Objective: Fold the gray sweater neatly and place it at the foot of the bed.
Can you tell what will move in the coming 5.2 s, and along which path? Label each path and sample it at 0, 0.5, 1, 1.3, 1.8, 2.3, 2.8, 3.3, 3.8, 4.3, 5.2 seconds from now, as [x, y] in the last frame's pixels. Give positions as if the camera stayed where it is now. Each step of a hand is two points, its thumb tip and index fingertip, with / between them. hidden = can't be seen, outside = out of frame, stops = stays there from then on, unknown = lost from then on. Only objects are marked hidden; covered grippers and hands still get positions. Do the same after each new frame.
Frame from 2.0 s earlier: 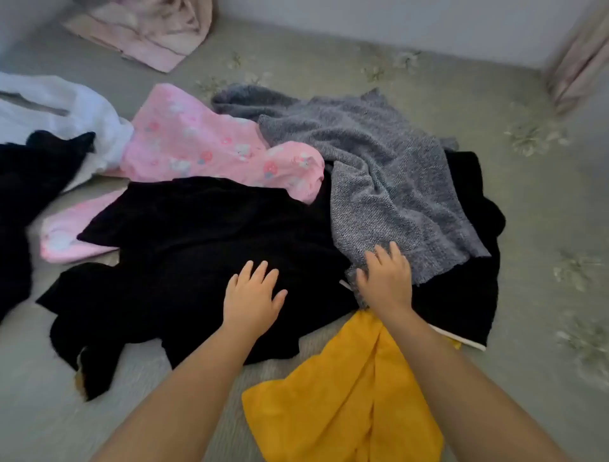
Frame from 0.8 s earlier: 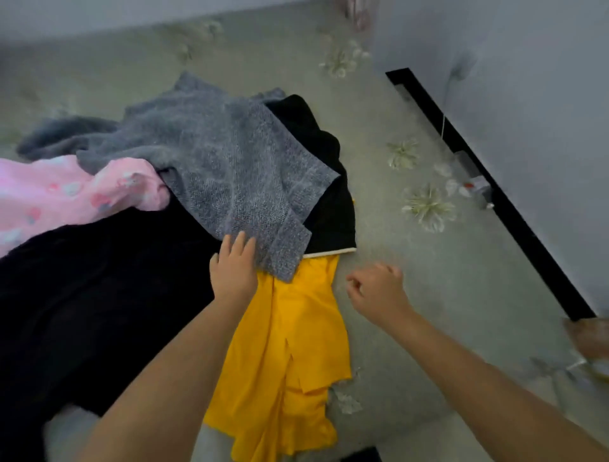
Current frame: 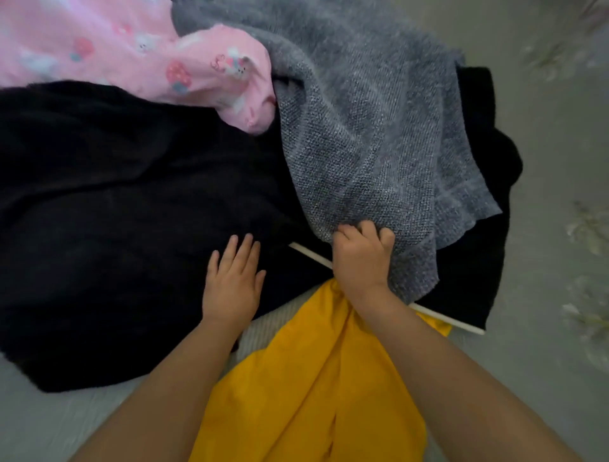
gray hooded sweater: [371, 129] outside outside outside [579, 322] outside outside outside outside outside outside
left hand: [259, 267]/[251, 236] [421, 270]/[417, 214] outside outside/[419, 416] [413, 339]/[341, 311] outside outside [561, 261]/[555, 251] [569, 428]/[534, 409] [574, 311]/[548, 295] unknown
right hand: [346, 249]/[343, 259] outside outside outside/[551, 441] [602, 430]/[597, 435] outside outside outside outside outside unknown

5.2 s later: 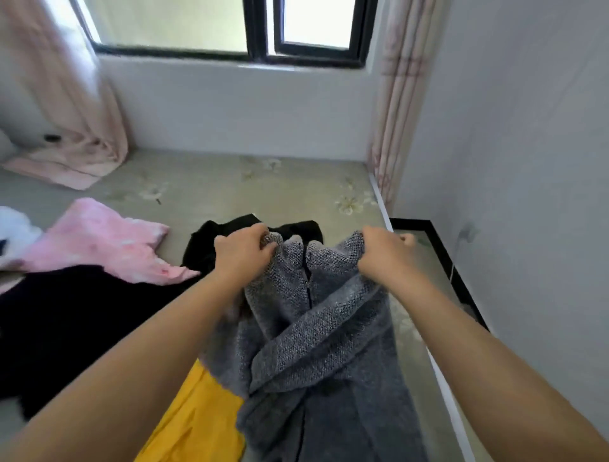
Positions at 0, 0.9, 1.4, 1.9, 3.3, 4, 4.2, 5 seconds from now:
gray hooded sweater: [319, 357] hidden hidden outside [74, 295] [108, 376] [115, 376] [128, 381]

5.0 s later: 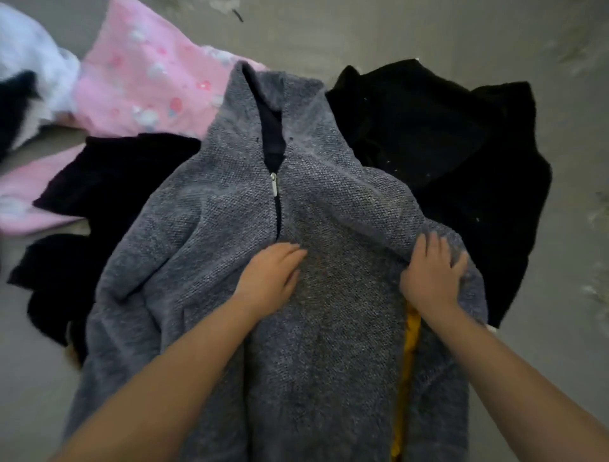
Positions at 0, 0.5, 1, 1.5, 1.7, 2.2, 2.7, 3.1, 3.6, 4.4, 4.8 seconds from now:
gray hooded sweater: [285, 319] [273, 298] [222, 254] [240, 268] [246, 283] [252, 305] [248, 346] [257, 374] [246, 381] [240, 350] [211, 315]
left hand: [296, 270]/[303, 249] [104, 280]/[102, 292] [23, 179]/[25, 168] [164, 390]/[167, 361] [175, 451]/[173, 390] outside/[190, 448] outside outside outside [96, 435]/[95, 407] [44, 350]/[41, 340]
right hand: [407, 263]/[424, 231] [219, 276]/[217, 250] [159, 241]/[172, 211] [241, 347]/[253, 327] outside/[292, 445] outside outside outside outside [191, 415]/[186, 380] [101, 304]/[96, 284]

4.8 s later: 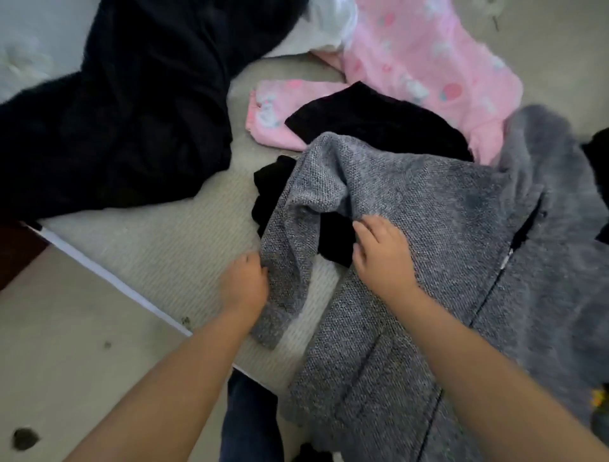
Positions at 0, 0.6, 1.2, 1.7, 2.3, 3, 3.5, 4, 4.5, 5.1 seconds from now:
gray hooded sweater: [466, 310] [446, 242] [430, 270] [533, 339] [506, 337] [498, 321] [496, 307] [488, 295] [494, 323] [536, 345]
left hand: [263, 264]/[253, 251] [139, 125]/[143, 114] [206, 170]/[200, 174] [568, 202]/[589, 169] [428, 310]/[451, 279] [421, 241]/[431, 239] [432, 175]/[436, 176] [445, 211]/[447, 197] [473, 295]/[483, 264] [542, 361]/[540, 328]
right hand: [358, 252]/[359, 230] [335, 213]/[336, 196] [329, 218]/[331, 189] [567, 322]/[566, 302] [573, 353]/[593, 335] [551, 296]/[556, 270] [538, 262]/[533, 254] [513, 267]/[527, 255] [567, 372]/[575, 364] outside

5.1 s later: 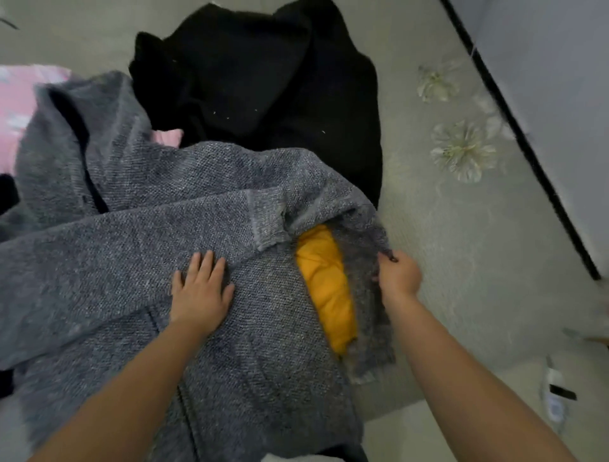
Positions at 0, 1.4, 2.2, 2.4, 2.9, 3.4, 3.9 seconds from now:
gray hooded sweater: [181, 291] [127, 297] [120, 246] [66, 272] [86, 331] [162, 334] [168, 347]
left hand: [232, 278]/[220, 249] outside [35, 157]/[23, 149] [9, 201]/[2, 188] [70, 278]/[65, 237] [119, 418]/[143, 370] outside
right hand: [378, 252]/[370, 262] [185, 280]/[150, 258] [105, 129]/[118, 110] [120, 171]/[79, 155] [125, 256]/[83, 237] [231, 374]/[197, 353] [347, 449]/[352, 404]

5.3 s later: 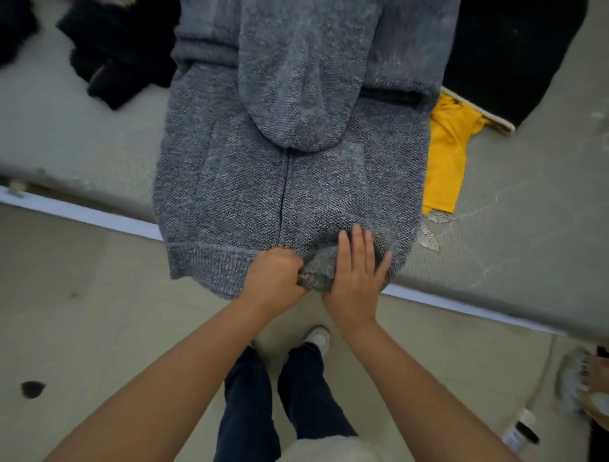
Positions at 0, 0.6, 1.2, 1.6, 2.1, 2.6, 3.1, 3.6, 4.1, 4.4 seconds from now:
gray hooded sweater: [300, 124] [297, 139] [278, 158] [297, 114] [310, 114] [308, 107] [295, 112] [296, 121] [299, 125] [299, 129]
left hand: [303, 278]/[293, 278] [215, 263]/[232, 235] [114, 300]/[146, 257] [159, 81]/[182, 55] outside outside [277, 27]/[266, 11] [272, 35]/[266, 7] [276, 10]/outside [271, 21]/[272, 11]
right hand: [321, 292]/[338, 249] [390, 281]/[365, 236] [348, 338]/[338, 289] [388, 136]/[379, 99] [422, 5]/[416, 20] outside [417, 62]/[437, 57] [420, 63]/[441, 54] [375, 41]/[382, 5] [359, 46]/[357, 14]

